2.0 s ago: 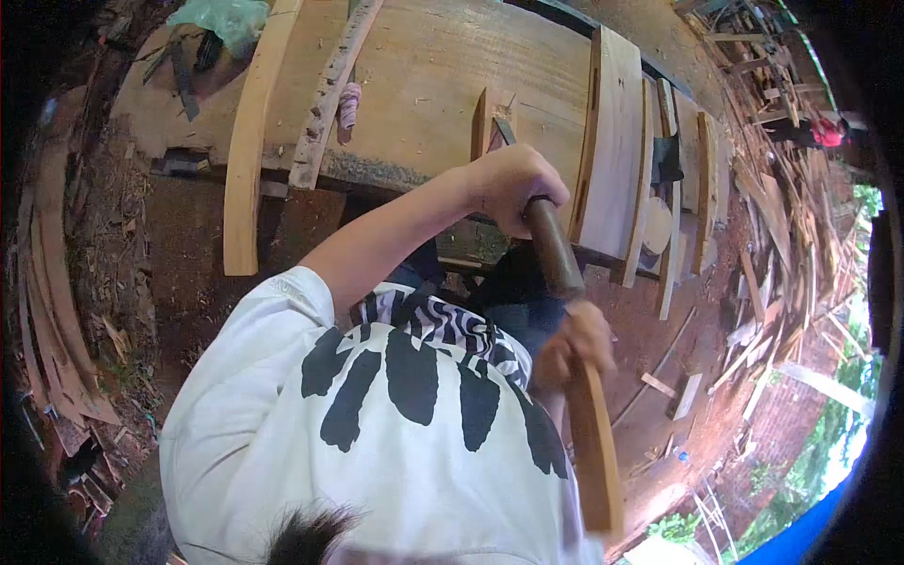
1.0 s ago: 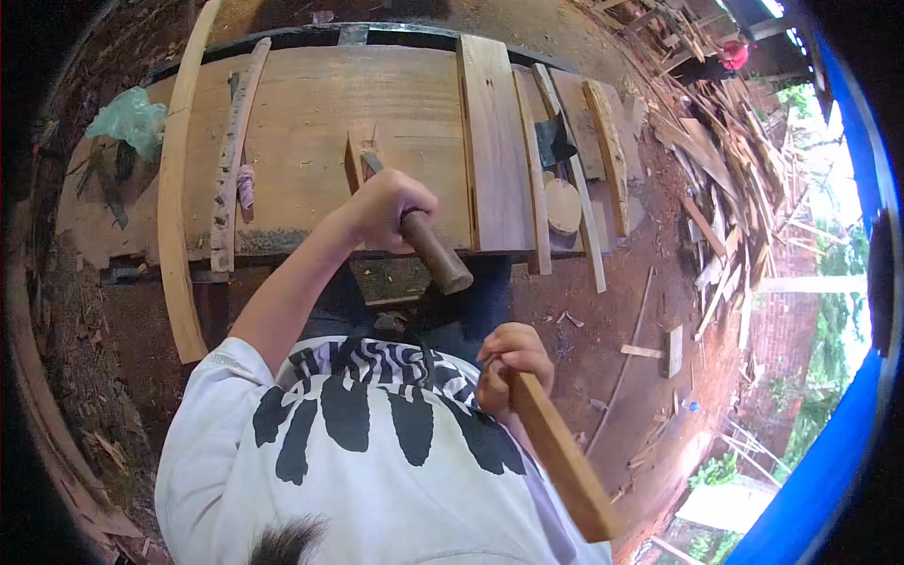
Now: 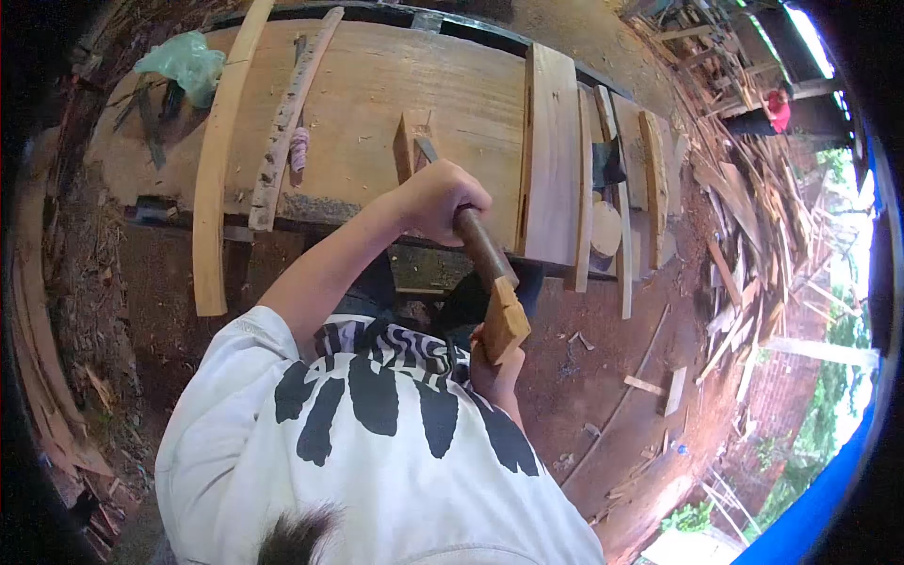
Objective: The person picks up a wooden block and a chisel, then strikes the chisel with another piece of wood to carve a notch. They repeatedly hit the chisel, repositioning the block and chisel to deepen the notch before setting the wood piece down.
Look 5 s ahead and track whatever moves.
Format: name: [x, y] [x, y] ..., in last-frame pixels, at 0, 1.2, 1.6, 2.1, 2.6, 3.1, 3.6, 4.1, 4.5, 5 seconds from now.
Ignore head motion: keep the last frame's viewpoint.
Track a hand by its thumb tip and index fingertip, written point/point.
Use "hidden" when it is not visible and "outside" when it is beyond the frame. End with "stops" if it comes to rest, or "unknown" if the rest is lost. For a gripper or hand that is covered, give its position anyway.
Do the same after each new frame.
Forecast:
wood-handled chisel: [459, 210] [525, 153] [518, 165] [514, 171] [513, 174] [508, 187] [516, 177] stops
flat wooden striking stick: [504, 322] [549, 207] [558, 216] [556, 223] [551, 228] [602, 281] [648, 381] [620, 260] [635, 268] [647, 336]
short notched wooden block: [415, 151] [429, 166] [431, 162] [434, 160] [437, 159] stops
left hand: [458, 233]/[462, 214] [549, 162]/[543, 154] [542, 190]/[541, 171] [531, 193]/[535, 172] [524, 195]/[530, 178] [519, 209]/[519, 193] [533, 197]/[532, 181] stops
right hand: [475, 338]/[476, 332] [493, 209]/[489, 194] [484, 222]/[493, 199] [477, 225]/[484, 207] [476, 227]/[480, 214] [534, 264]/[558, 241] [619, 329]/[598, 304] [601, 290]/[581, 293] [612, 293]/[574, 291] [651, 344]/[634, 320]

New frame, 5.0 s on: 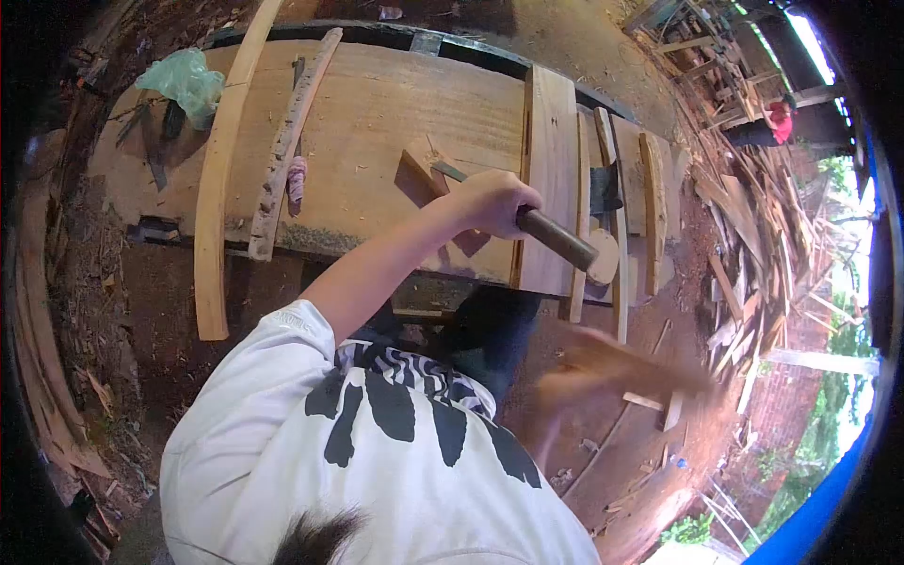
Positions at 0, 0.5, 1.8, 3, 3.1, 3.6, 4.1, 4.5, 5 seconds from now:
wood-handled chisel: [513, 210] [515, 204] [516, 236] [514, 235] [513, 238] [513, 248] [520, 261] [511, 256] [507, 245]
flat wooden striking stick: [636, 371] [622, 294] [633, 311] [645, 253] [641, 246] [630, 264] [636, 287] [647, 280] [655, 266]
short notched wooden block: [444, 195] [444, 195] [444, 195] [448, 229] [447, 230] [443, 226] [440, 214] [443, 237] [441, 237]
left hand: [527, 229]/[525, 215] [532, 223]/[528, 210] [536, 251]/[529, 241] [416, 231]/[430, 191] [415, 234]/[424, 199] [420, 236]/[421, 201] stops
right hand: [639, 380]/[625, 355] [598, 320]/[563, 315] [618, 328]/[621, 319] [638, 270]/[640, 255] [634, 260]/[639, 248] [623, 264]/[630, 281] [630, 285]/[634, 288] [643, 287]/[645, 287] [649, 271]/[653, 276]

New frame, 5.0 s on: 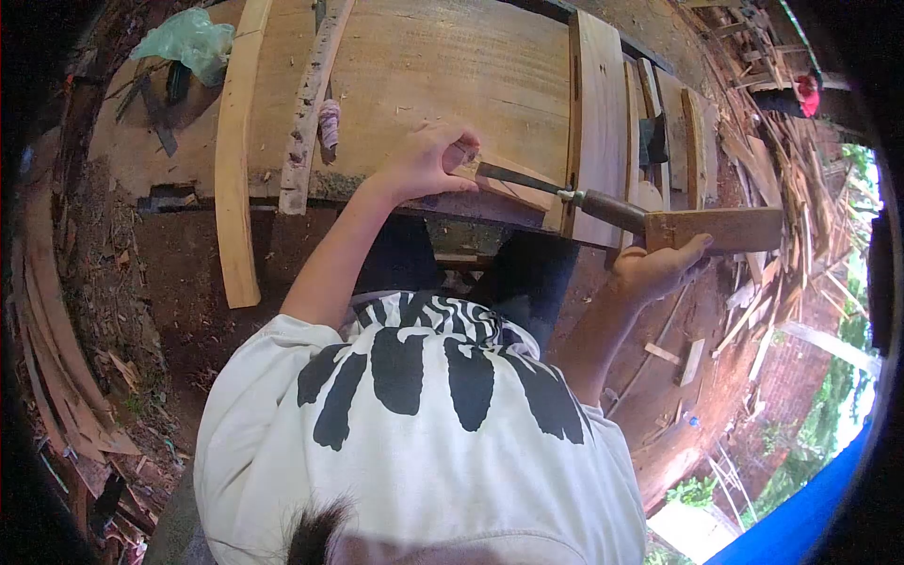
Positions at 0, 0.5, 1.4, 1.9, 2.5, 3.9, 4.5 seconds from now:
wood-handled chisel: [568, 195] [569, 184] [566, 184] [559, 154] [561, 169] [555, 207] [558, 205]
flat wooden striking stick: [713, 232] [723, 191] [721, 205] [777, 309] [788, 247] [722, 297] [704, 296]
left hand: [474, 186]/[473, 145] [473, 185]/[472, 144] [494, 179]/[500, 160] [496, 176]/[496, 159] [494, 176]/[501, 157] [492, 187]/[495, 166] [492, 184]/[496, 166]
right hand: [711, 237]/[709, 240] [708, 203]/[711, 206] [720, 217]/[710, 215] [775, 326]/[773, 299] [761, 287]/[743, 268] [727, 314]/[719, 303] [696, 319]/[684, 311]

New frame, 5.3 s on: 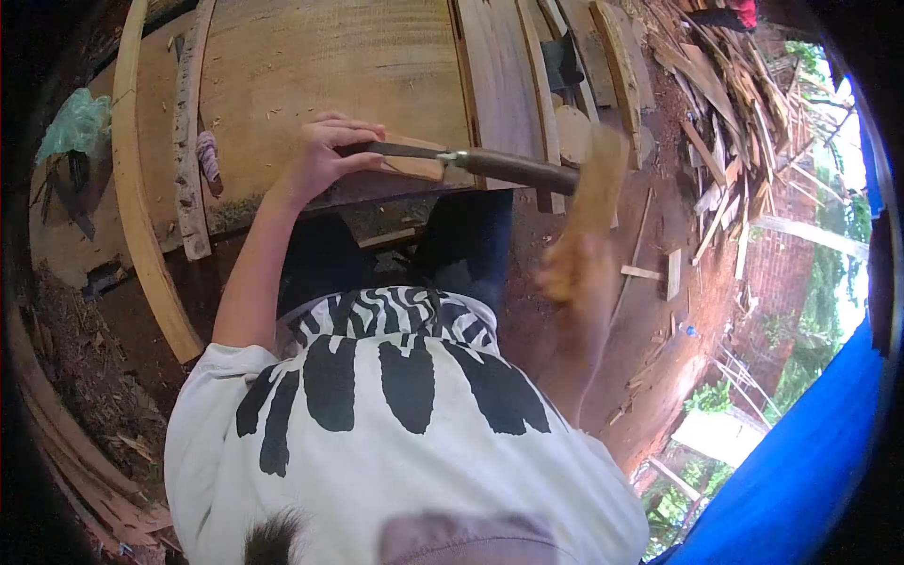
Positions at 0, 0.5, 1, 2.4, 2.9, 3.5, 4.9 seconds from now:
wood-handled chisel: [458, 160] [454, 155] [441, 135] [485, 198] [482, 201] [479, 202] [441, 156]
flat wooden striking stick: [593, 205] [690, 257] [613, 219] [608, 221] [598, 225] [597, 224] [616, 143]
short notched wooden block: [397, 158] [395, 153] [394, 159] [383, 154] [376, 158] stops
left hand: [376, 161]/[376, 138] [373, 157]/[370, 135] [363, 137]/[364, 131] [323, 135]/[319, 129] [355, 167]/[349, 141] [376, 197]/[357, 182] [456, 144]/[432, 149]
right hand: [627, 243]/[605, 240] [660, 246]/[643, 239] [615, 228]/[600, 223] [604, 226]/[586, 208] [594, 228]/[582, 214] [595, 228]/[580, 214] [612, 176]/[581, 150]

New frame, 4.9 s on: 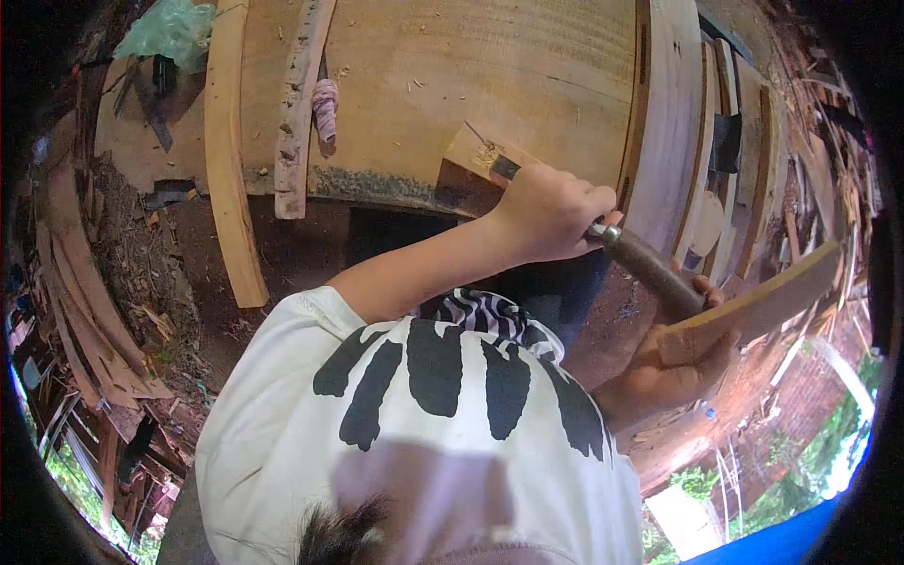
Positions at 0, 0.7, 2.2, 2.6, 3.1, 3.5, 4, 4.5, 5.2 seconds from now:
wood-handled chisel: [596, 230] [589, 230] [600, 252] [594, 261] [594, 250] [602, 249] [608, 232] [615, 224] [616, 217]
flat wooden striking stick: [753, 309] [739, 304] [793, 417] [773, 402] [768, 393] [770, 387] [767, 389] [760, 373] [757, 357]
left hand: [614, 221]/[589, 215] [613, 265]/[618, 236] [645, 287]/[634, 260] [636, 301]/[625, 276] [643, 282]/[630, 254] [649, 277]/[633, 251] [657, 262]/[643, 235] [672, 257]/[658, 230] [668, 248]/[654, 219]
right hand: [734, 341]/[722, 293] [715, 323]/[702, 282] [742, 459]/[760, 415] [738, 432]/[752, 397] [747, 417]/[753, 390] [745, 421]/[746, 384] [739, 417]/[742, 387] [729, 427]/[744, 389] [721, 407]/[739, 373]

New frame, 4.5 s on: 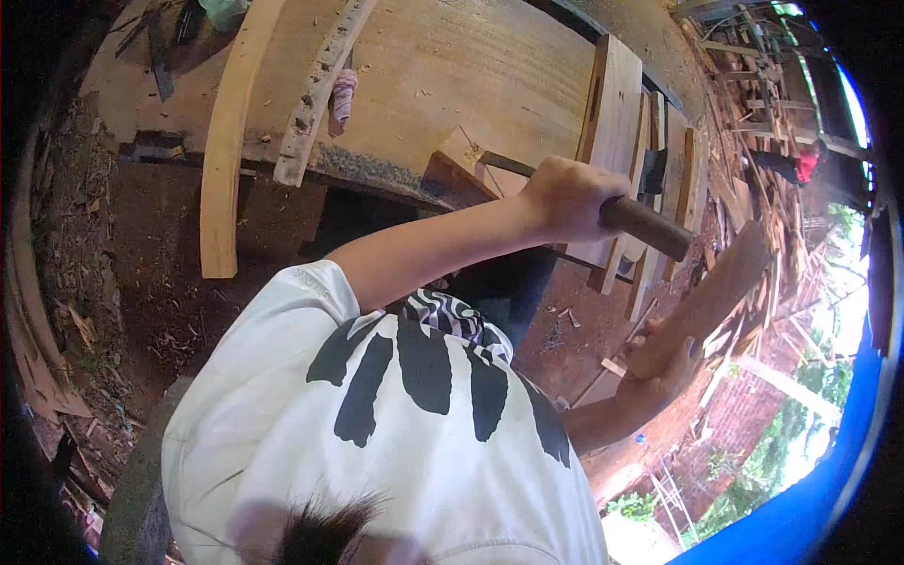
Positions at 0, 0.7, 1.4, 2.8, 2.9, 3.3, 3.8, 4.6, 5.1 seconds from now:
wood-handled chisel: [583, 201] [584, 195] [582, 197] [580, 190] [579, 189] [582, 187] [579, 179] [577, 186] [575, 202]
flat wooden striking stick: [706, 299] [700, 294] [744, 313] [778, 290] [787, 341] [759, 363] [744, 334] [681, 288] [718, 255]
left hand: [626, 221]/[615, 202] [622, 216]/[612, 195] [622, 221]/[607, 199] [621, 205]/[608, 190] [619, 206]/[608, 191] [616, 206]/[604, 188] [617, 193]/[602, 179] [612, 201]/[602, 186] [606, 226]/[596, 206]
right hand: [695, 339]/[696, 321] [683, 332]/[687, 316] [722, 360]/[710, 328] [728, 332]/[727, 314] [777, 365]/[756, 329] [719, 357]/[724, 337] [705, 373]/[697, 341] [667, 336]/[668, 310] [714, 288]/[693, 260]

